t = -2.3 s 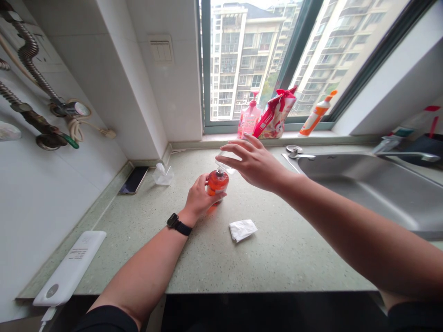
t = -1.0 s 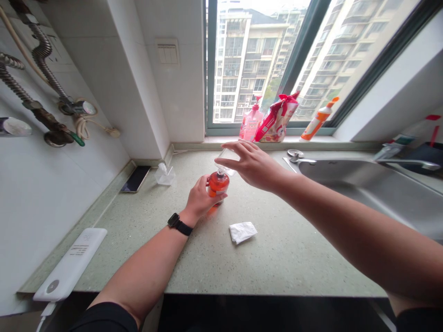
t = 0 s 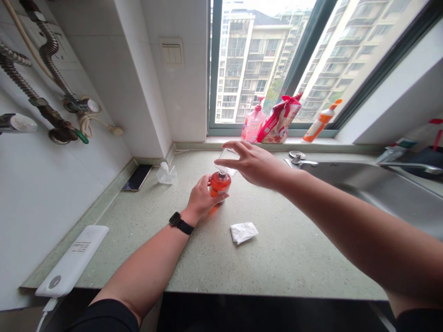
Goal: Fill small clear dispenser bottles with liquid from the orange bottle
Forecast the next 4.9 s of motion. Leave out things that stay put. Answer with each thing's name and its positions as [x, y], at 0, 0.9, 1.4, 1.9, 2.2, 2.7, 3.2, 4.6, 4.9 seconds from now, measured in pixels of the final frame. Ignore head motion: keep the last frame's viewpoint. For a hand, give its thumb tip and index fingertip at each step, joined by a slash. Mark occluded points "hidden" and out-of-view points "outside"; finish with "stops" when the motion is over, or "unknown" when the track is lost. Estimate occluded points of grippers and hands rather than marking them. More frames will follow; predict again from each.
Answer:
clear square dispenser bottle: [228, 162] [223, 162] [221, 161] [218, 160] [215, 159] [212, 158] [211, 158] [225, 159] [237, 161]
right hand: [239, 163]/[216, 164] [234, 165]/[212, 166] [232, 164]/[210, 166] [227, 164]/[207, 166] [223, 165]/[204, 165] [220, 165]/[202, 166] [218, 166]/[200, 166] [235, 162]/[211, 162] [245, 169]/[225, 159]

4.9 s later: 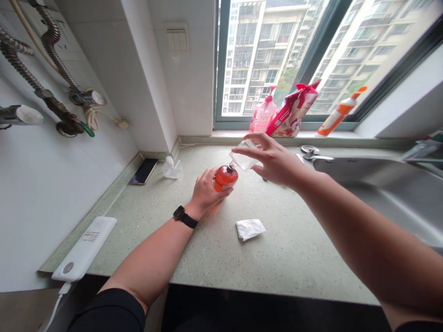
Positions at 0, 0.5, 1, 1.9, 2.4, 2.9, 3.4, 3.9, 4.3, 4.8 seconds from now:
orange bottle: [224, 180] [225, 180] [208, 172] stops
clear square dispenser bottle: [244, 155] [251, 164] [239, 189] [238, 193] stops
white pump head with tube: [282, 182] [282, 182] [282, 182] [284, 181] [288, 172] [271, 137] [256, 175] [245, 178] [239, 180] [239, 181]
left hand: [232, 189]/[223, 170] [233, 190]/[224, 170] [216, 178]/[203, 162] [242, 202]/[235, 179] [238, 203]/[231, 184] [238, 203]/[232, 183] [238, 203]/[232, 184] [240, 202]/[235, 182] [240, 201]/[234, 180] [241, 199]/[232, 178]
right hand: [253, 163]/[232, 153] [253, 176]/[253, 151] [241, 199]/[243, 181] [282, 183]/[285, 175] [283, 177]/[285, 173] [270, 143]/[271, 139] [256, 179]/[257, 176] [246, 185]/[240, 181] [243, 188]/[233, 184] [243, 188]/[231, 185]

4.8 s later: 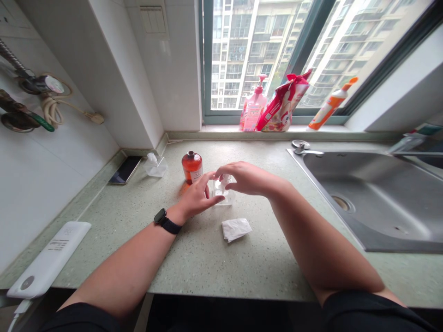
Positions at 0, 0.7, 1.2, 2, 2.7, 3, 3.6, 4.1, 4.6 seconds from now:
left hand: [226, 198]/[218, 175] [224, 201]/[224, 177] [225, 202]/[224, 178] [224, 197]/[220, 171] [222, 194]/[212, 165] stops
right hand: [228, 186]/[215, 183] [233, 189]/[216, 188] [233, 190]/[217, 189] [228, 190]/[212, 179] [221, 182]/[222, 178] [224, 184]/[220, 180] [234, 182]/[219, 176] [238, 179]/[224, 179] [233, 181]/[225, 180]

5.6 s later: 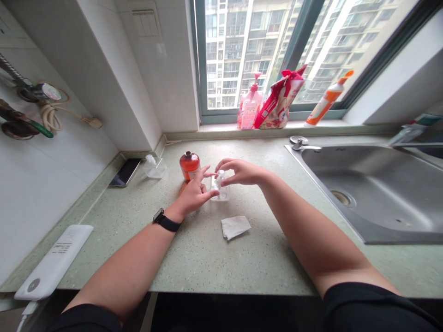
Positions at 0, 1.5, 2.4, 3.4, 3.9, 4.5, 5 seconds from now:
orange bottle: [190, 167] [190, 167] [190, 167] [191, 169] [200, 172] [209, 176] [213, 181]
clear square dispenser bottle: [219, 189] [180, 168] [150, 179] stops
white pump head with tube: [220, 176] [165, 146] [141, 171] [144, 166] stops
black bottle cap: hidden [253, 172] [253, 172] [253, 171] [253, 171] [236, 148] [211, 157]
left hand: [219, 192]/[211, 166] [172, 166]/[156, 151] [157, 181]/[136, 171] [199, 171]/[185, 160] unknown
right hand: [219, 187]/[216, 179] [222, 170]/[220, 175] [221, 172]/[218, 175] [232, 163]/[228, 164] [255, 176]/[253, 167] [236, 153]/[235, 151] [210, 158]/[215, 157]

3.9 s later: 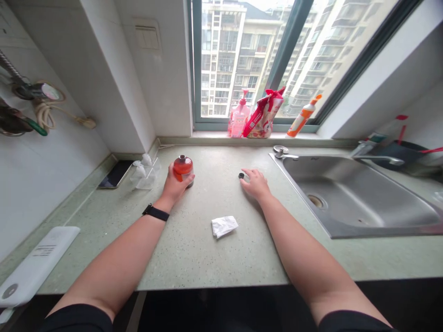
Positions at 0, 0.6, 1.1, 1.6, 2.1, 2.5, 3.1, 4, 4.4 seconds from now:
orange bottle: [192, 175] [200, 179] [204, 183] [203, 183] [203, 183] [204, 184] [203, 184] [202, 183] [183, 171]
black bottle cap: [241, 175] [227, 153] [205, 161] [202, 168] [203, 168] [202, 169] [203, 170] [202, 169] [181, 158]
right hand: [243, 180]/[242, 172] [226, 158]/[225, 156] [203, 161]/[207, 160] [202, 172]/[204, 168] [207, 164]/[206, 161] [207, 163]/[203, 160] [202, 173]/[199, 167] [202, 171]/[196, 170] [202, 170]/[198, 161]

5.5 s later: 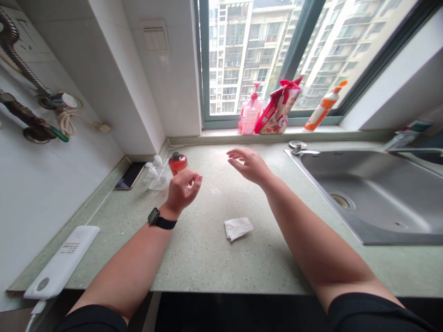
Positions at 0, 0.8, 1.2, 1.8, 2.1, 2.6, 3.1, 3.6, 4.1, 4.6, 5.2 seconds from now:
orange bottle: [178, 165] [178, 165] [178, 165] [178, 165] [179, 167] [181, 168] [219, 180] stops
black bottle cap: [175, 156] [175, 156] [175, 156] [175, 156] [176, 156] [179, 158] [219, 166] [220, 169] stops
left hand: [200, 177]/[197, 181] [212, 185]/[198, 192] [212, 186]/[198, 192] [190, 171]/[190, 175] [188, 169]/[167, 155] [190, 170]/[174, 160] [227, 185]/[215, 167] [227, 188]/[215, 170] [225, 184]/[216, 169] stops
right hand: [228, 161]/[225, 158] [233, 181]/[236, 193] [232, 182]/[235, 194] [231, 185]/[234, 194] [231, 187]/[233, 195] [229, 188]/[231, 194] [228, 151]/[230, 158] [216, 173]/[221, 171] [218, 172]/[216, 171] stops

